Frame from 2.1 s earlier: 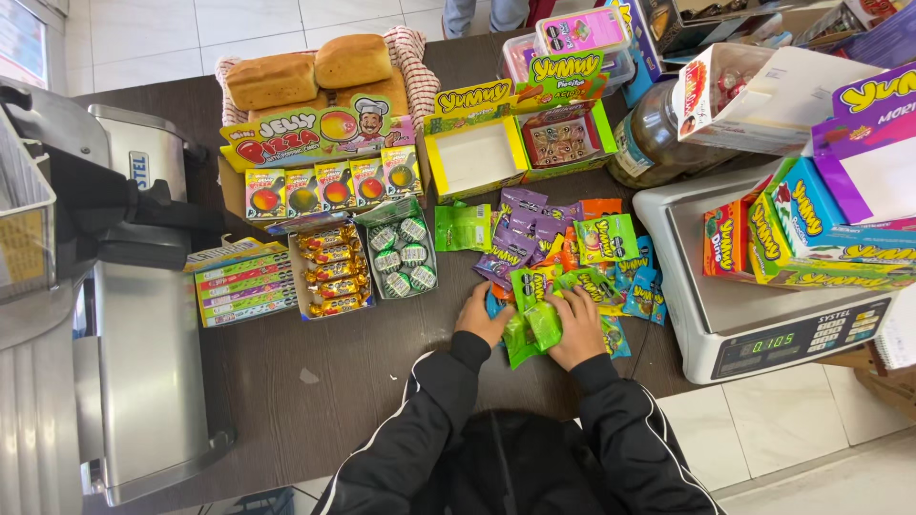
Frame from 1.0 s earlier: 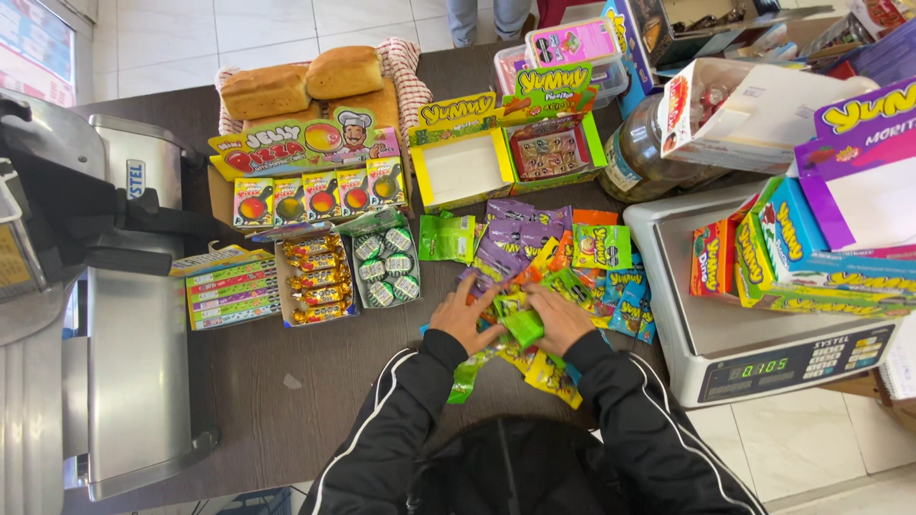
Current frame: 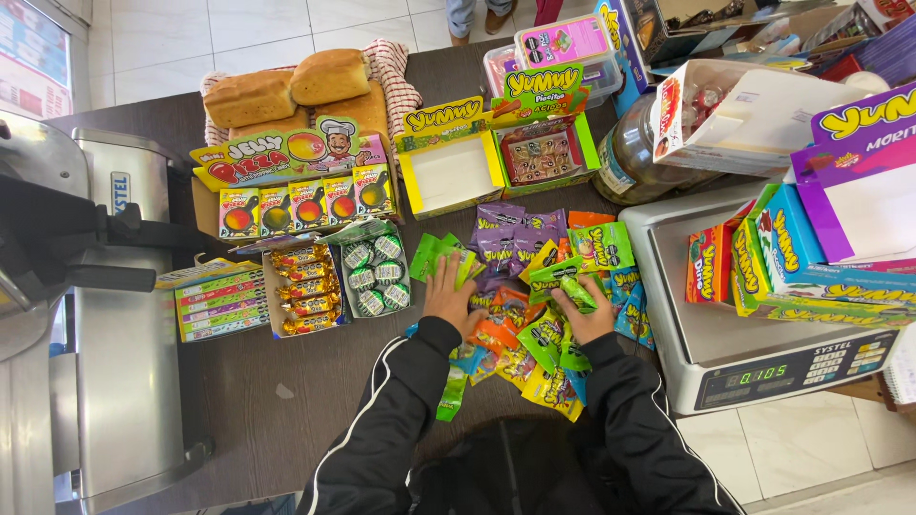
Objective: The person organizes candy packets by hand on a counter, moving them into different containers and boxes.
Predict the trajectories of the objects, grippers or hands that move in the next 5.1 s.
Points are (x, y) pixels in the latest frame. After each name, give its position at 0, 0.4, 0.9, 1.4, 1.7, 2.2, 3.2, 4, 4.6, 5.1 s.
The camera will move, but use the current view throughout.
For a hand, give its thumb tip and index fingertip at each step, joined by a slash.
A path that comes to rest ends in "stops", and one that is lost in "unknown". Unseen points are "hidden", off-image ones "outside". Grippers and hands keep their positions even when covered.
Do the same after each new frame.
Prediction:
green Mentitas mint box: (376, 275) (376, 275) (376, 275) (386, 273) (387, 276) (397, 288) (226, 323) (238, 305) stops
bright green candy packet: (441, 259) (456, 275) (449, 275) (459, 267) stops
bunch of green candy packets: (564, 283) (550, 290) (534, 288) stops
left hand: (487, 308)/(473, 293) (489, 322)/(476, 302) (375, 314)/(366, 311) (300, 319)/(285, 305) (303, 318)/(284, 305) (323, 329)/(315, 315) (223, 343)/(226, 337) (220, 324)/(222, 344) (208, 328)/(167, 318) (198, 346)/(211, 344)
right hand: (555, 289)/(570, 281) (532, 290)/(541, 276) (438, 291)/(439, 266) (416, 278)/(416, 256) (422, 283)/(422, 259) (441, 302)/(438, 278) (234, 292)/(222, 283) (252, 273)/(245, 255) (269, 273)/(257, 261) (259, 270)/(261, 253)

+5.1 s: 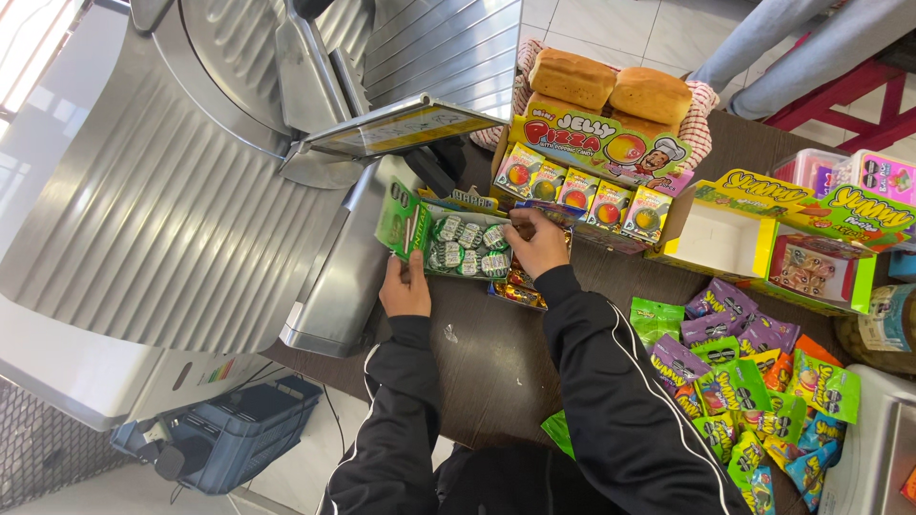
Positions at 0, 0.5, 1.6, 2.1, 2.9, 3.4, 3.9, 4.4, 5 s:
bright green candy packet: (558, 431) (558, 431) (558, 431) (577, 434) (606, 384) stops
yellow candy packet: hidden hidden hidden hidden (701, 460) (701, 460) (683, 406) (695, 392) (712, 284)
yellow candy packet: hidden hidden hidden hidden (688, 486) (686, 473) (707, 442) (689, 418) (763, 303)
left hand: (414, 256)/(414, 258) (407, 238)/(400, 230) (518, 325)/(497, 303) (609, 455)/(597, 375) (634, 466)/(646, 441) (641, 433)/(649, 427) (641, 399)/(642, 392) (685, 409)/(674, 397) (692, 281)/(697, 270)
right hand: (508, 226)/(511, 212) (496, 230)/(505, 219) (683, 299)/(686, 288) (740, 349)/(729, 327) (683, 505)/(727, 471) (682, 494)/(707, 457) (740, 451)/(724, 435) (687, 400)/(677, 379) (784, 309)/(827, 265)

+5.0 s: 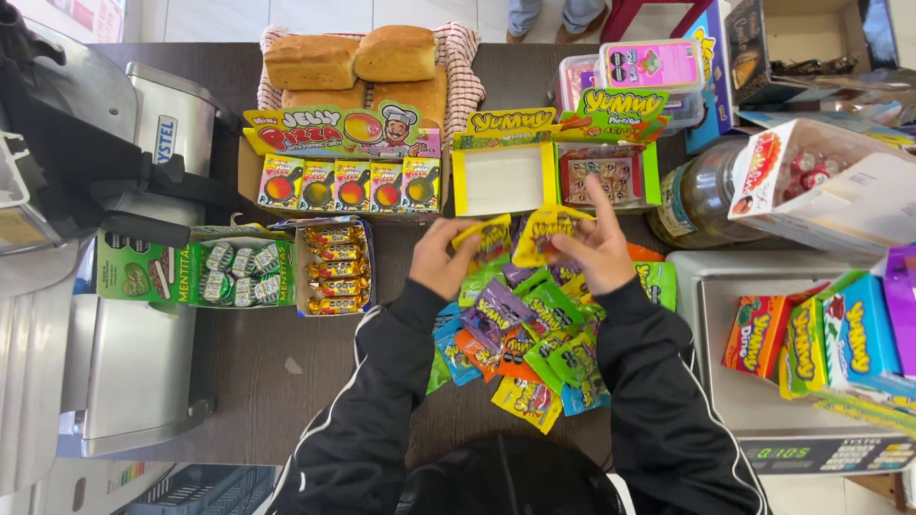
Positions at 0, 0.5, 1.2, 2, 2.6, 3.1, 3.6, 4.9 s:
yellow candy packet: (484, 239) (517, 153) (509, 165) (484, 161) (484, 161) (484, 161) (484, 161) hidden
yellow candy packet: (548, 236) (535, 158) (515, 174) (513, 172) (513, 170) (513, 170) (513, 170) hidden
yellow candy packet: (527, 402) (527, 402) (527, 402) (527, 402) (527, 402) (536, 403) (535, 398) (501, 174)
left hand: (477, 239)/(479, 226) (492, 157)/(492, 145) (486, 144)/(485, 151) (491, 222)/(492, 215) (518, 363)/(512, 353) (514, 385)/(517, 388) (539, 407)/(503, 363) (475, 165)/(478, 157)
right hand: (554, 240)/(584, 181) (539, 156)/(543, 141) (528, 162)/(530, 157) (522, 168)/(528, 152) (553, 383)/(549, 373) (550, 409)/(537, 385) (576, 289)/(591, 265) (511, 172)/(515, 165)

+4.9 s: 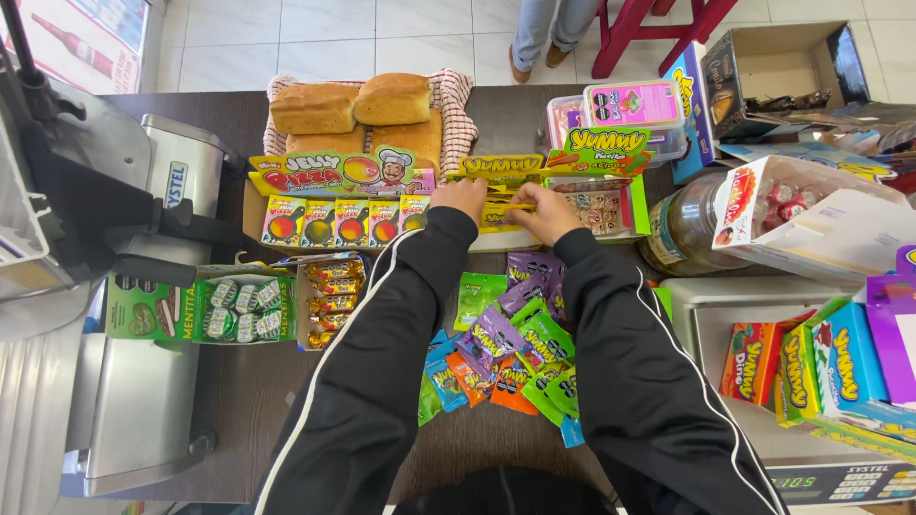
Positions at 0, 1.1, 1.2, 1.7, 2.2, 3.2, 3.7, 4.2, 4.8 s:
yellow candy packet: hidden hidden hidden hidden hidden hidden (580, 332) (552, 317) (481, 287)
yellow candy packets: hidden hidden hidden hidden hidden hidden (584, 369) (568, 350) (594, 342)
purple candy packet: (491, 338) (491, 338) (491, 338) (491, 338) (452, 326) (447, 332) stops
left hand: (474, 203)/(478, 196) (474, 261)/(475, 261) (473, 263)/(474, 260) (584, 386)/(590, 334) (503, 351)/(502, 331) (591, 341)/(577, 316) (585, 335)/(566, 336) (548, 334)/(546, 320) (467, 287)/(472, 278)
right hand: (509, 211)/(512, 203) (492, 242)/(485, 241) (503, 247)/(485, 240) (612, 351)/(623, 323) (558, 387)/(578, 353) (584, 394)/(580, 376) (566, 383)/(576, 365) (565, 365)/(588, 331) (584, 345)/(597, 342)

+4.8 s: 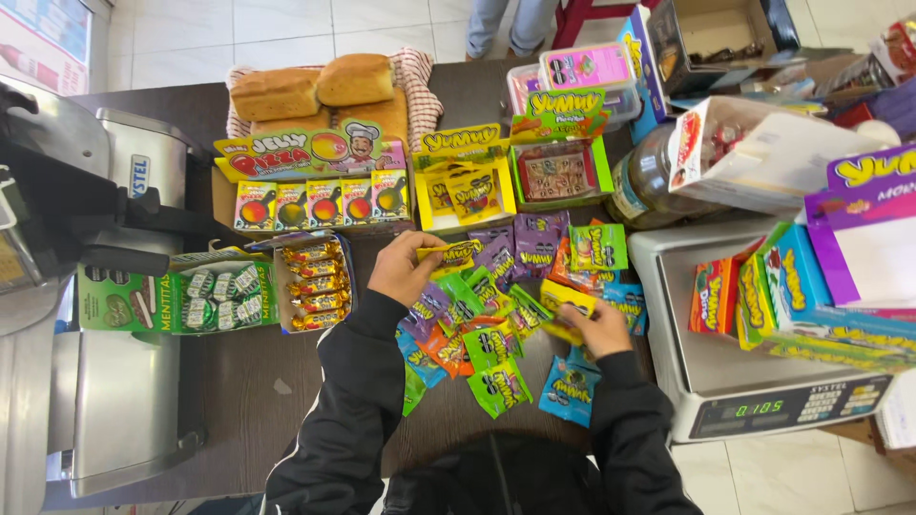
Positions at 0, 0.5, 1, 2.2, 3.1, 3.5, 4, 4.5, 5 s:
bright green candy packet: (412, 391) (412, 391) (412, 391) (412, 391) (412, 391) (412, 391) (397, 373) (391, 371) (368, 371)
yellow candy packet: (454, 256) (470, 187) (472, 184) (444, 194) stops
yellow candy packets: (568, 305) (514, 189) (483, 196) stops
purple candy packet: (425, 308) hidden hidden hidden hidden (395, 297) (385, 297) stops
bunch of blue candy packets: (624, 308) (624, 308) (624, 308) (624, 308) (624, 308) (595, 313) (589, 308) (586, 324) (603, 330)
left hand: (440, 258)/(444, 249) (458, 188)/(454, 181) (440, 202)/(452, 187) (457, 217)/(459, 219) (458, 309)/(437, 305) (449, 354)/(402, 298) (403, 390)/(354, 353) (400, 388)/(379, 367) (366, 365)/(354, 374)
right hand: (559, 307)/(571, 304) (522, 191)/(523, 184) (489, 191)/(491, 189) (533, 231)/(550, 233) (554, 359)/(573, 295) (556, 364)/(584, 302) (568, 329)/(605, 290) (572, 319)/(614, 301) (594, 320)/(612, 312)

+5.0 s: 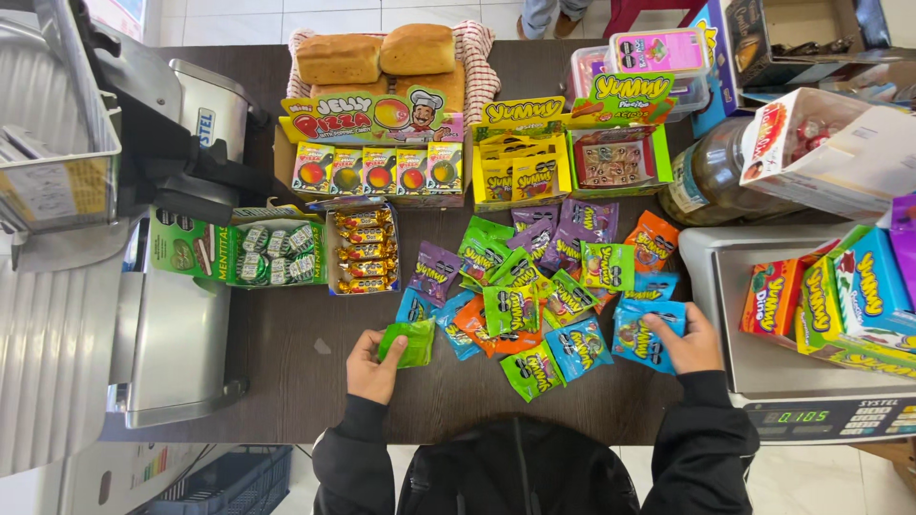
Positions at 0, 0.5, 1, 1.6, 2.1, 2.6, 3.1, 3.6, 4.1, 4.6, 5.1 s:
red tray of small candies: (613, 160) (613, 160) (613, 160) (613, 160) (613, 160) (603, 168) (611, 143) (458, 228) (360, 248) stops
bright green candy packet: (408, 343) (456, 292) hidden hidden hidden hidden hidden hidden hidden hidden hidden
bunch of blue candy packets: (647, 328) (633, 295) (602, 275) stops
blue candy packet: (414, 308) (460, 267) (472, 236) stops
green and yellow candy packet: (532, 370) (532, 370) (531, 370) (570, 314) (552, 279) stops
left hand: (401, 338)/(389, 346) (453, 303)/(449, 305) (476, 346)/(473, 334) (488, 334)/(483, 328) (490, 331)/(488, 327) (483, 335)/(480, 332) (482, 334)/(479, 331) (421, 326)/(418, 325) (399, 344)/(397, 342) (455, 355)/(454, 348) (475, 329)/(472, 322)
right hand: (636, 317)/(655, 311) (640, 286)/(651, 287) (527, 378)/(558, 351) (569, 318)/(584, 304) (632, 189)/(645, 173) (634, 169)/(651, 167) (656, 150)/(665, 151) (508, 231)/(509, 228) (393, 254)/(408, 249) (508, 230)/(520, 231) (594, 208)/(604, 183)

